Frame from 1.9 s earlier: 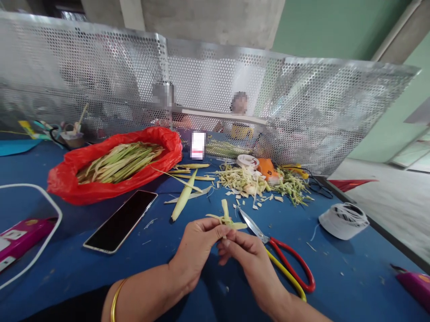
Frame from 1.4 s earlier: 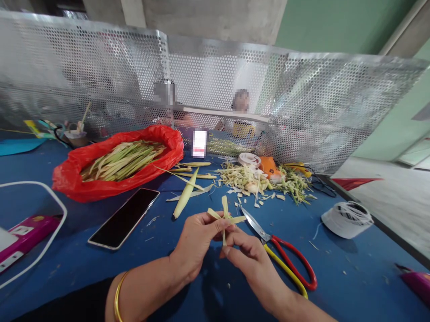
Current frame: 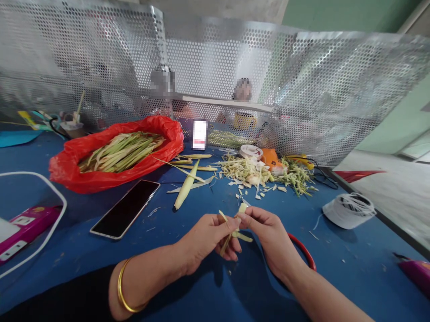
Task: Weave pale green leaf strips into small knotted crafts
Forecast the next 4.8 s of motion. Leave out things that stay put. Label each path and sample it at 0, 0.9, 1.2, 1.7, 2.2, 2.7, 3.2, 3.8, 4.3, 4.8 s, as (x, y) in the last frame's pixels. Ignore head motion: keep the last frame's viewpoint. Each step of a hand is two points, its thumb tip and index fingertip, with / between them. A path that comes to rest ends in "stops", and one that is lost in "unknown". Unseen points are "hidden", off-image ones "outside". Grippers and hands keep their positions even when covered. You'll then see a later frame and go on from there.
pale green knotted leaf strip craft: (234, 233) (237, 235) (240, 241) (245, 247) (244, 256) (228, 216) (230, 207) (227, 209) (230, 216) (229, 218)
left hand: (246, 220)/(241, 243) (247, 236)/(245, 242) (253, 250)/(248, 256) (256, 253)/(246, 267) (261, 261)/(252, 280) (234, 207)/(237, 216) (239, 213)/(245, 209) (236, 213)/(237, 209) (243, 219)/(238, 222) (242, 216)/(234, 220)
right hand: (238, 213)/(243, 227) (244, 207)/(243, 210) (238, 216)/(242, 227) (235, 218)/(242, 230) (234, 222)/(236, 235) (237, 218)/(241, 232) (229, 223)/(228, 233) (232, 227)/(240, 243) (237, 220)/(241, 233) (238, 223)/(247, 237)

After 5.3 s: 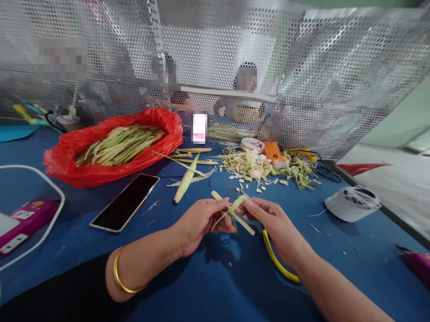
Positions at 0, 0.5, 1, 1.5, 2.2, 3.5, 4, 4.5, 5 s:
pale green knotted leaf strip craft: (231, 210) (235, 224) (236, 229) (236, 234) (229, 206) (225, 211) (229, 211) (233, 211) (237, 217)
left hand: (234, 198)/(235, 216) (245, 225)/(243, 230) (244, 230)/(244, 237) (250, 241)/(230, 257) (231, 200)/(233, 213) (238, 213)/(229, 210) (239, 208)/(233, 212) (237, 209)/(238, 211) (242, 223)/(241, 225)
right hand: (243, 200)/(242, 216) (240, 208)/(246, 220) (245, 203)/(246, 198) (238, 216)/(240, 225) (233, 214)/(232, 223) (239, 211)/(236, 216) (242, 212)/(236, 218) (241, 215)/(234, 218) (239, 209)/(238, 217)

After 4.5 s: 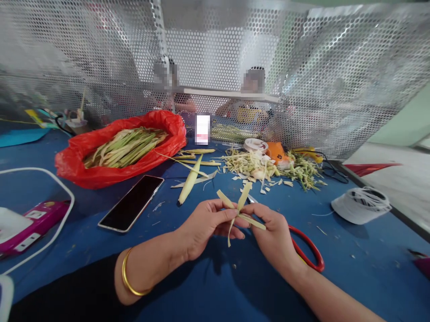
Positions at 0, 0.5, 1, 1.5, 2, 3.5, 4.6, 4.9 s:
pale green knotted leaf strip craft: (238, 212) (242, 218) (239, 209) (239, 208) (236, 211) (238, 221) (239, 223) (241, 234)
left hand: (241, 211)/(242, 212) (247, 224)/(246, 226) (241, 210)/(244, 209) (241, 212)/(242, 205) (240, 212)/(241, 210) (245, 225)/(241, 224) (240, 208)/(242, 224) (245, 234)/(245, 237)
right hand: (246, 216)/(238, 219) (244, 210)/(243, 218) (257, 208)/(256, 210) (230, 224)/(235, 243) (231, 233)/(234, 247) (239, 211)/(245, 222) (247, 206)/(250, 222) (241, 213)/(250, 225)

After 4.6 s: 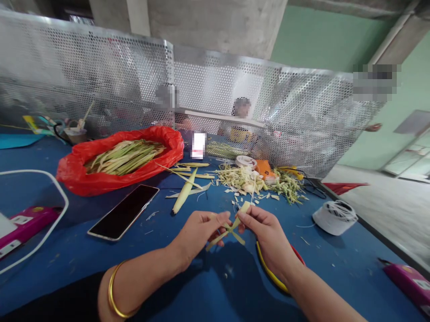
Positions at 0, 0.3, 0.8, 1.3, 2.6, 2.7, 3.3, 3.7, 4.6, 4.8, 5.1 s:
pale green knotted leaf strip craft: (231, 228) (233, 238) (229, 238) (226, 221) (228, 224) (228, 223) (230, 222) (227, 218) (225, 221) stops
left hand: (232, 213)/(234, 230) (236, 239)/(236, 243) (231, 236)/(230, 240) (230, 221)/(235, 228) (233, 228)/(235, 233) (233, 228)/(235, 233) (233, 221)/(235, 224) (231, 216)/(230, 220) (231, 223)/(229, 226) (228, 219)/(229, 224) (228, 219)/(226, 221)
right hand: (238, 212)/(241, 227) (233, 218)/(241, 230) (242, 213)/(243, 221) (233, 228)/(227, 230) (229, 243)/(218, 238) (228, 237)/(221, 239) (235, 224)/(239, 235) (234, 224)/(238, 230) (230, 235)/(222, 236) (235, 222)/(229, 220) (231, 233)/(221, 231)

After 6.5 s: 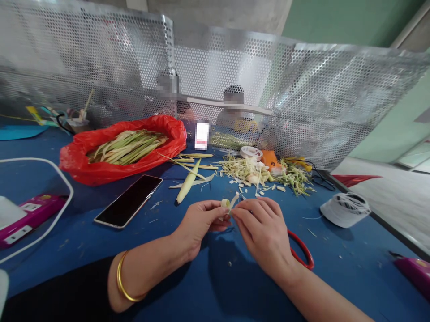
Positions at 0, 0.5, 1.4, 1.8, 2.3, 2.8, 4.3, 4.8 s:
pale green knotted leaf strip craft: (228, 207) (228, 209) (233, 213) (225, 202) (231, 212) (232, 217) (241, 245) (243, 247)
left hand: (234, 208)/(230, 210) (233, 211)/(231, 210) (237, 214)/(235, 212) (225, 205)/(225, 202) (235, 211)/(231, 209) (234, 218)/(233, 217) (246, 248)/(243, 250) (249, 244)/(244, 252)
right hand: (239, 213)/(230, 215) (237, 224)/(227, 224) (239, 208)/(239, 214) (244, 208)/(234, 209) (236, 211)/(239, 219) (234, 214)/(238, 225) (237, 214)/(241, 228) (236, 212)/(236, 224)

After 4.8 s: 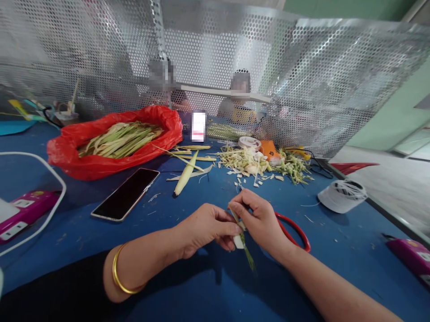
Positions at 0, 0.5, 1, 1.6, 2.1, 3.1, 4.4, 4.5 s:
pale green knotted leaf strip craft: (241, 234) (226, 201) (224, 201) (226, 200) (226, 205) (228, 202) stops
left hand: (247, 231)/(242, 239) (231, 202)/(231, 202) (227, 199)/(226, 199) (234, 205)/(231, 206) (235, 203)/(230, 205) (235, 204)/(228, 198) (233, 201)/(232, 197) (232, 199)/(231, 197)
right hand: (234, 202)/(234, 214) (229, 210)/(238, 224) (233, 207)/(233, 211) (228, 220)/(220, 216) (225, 225)/(222, 227) (228, 237)/(218, 243) (236, 206)/(233, 204) (234, 205)/(234, 202)

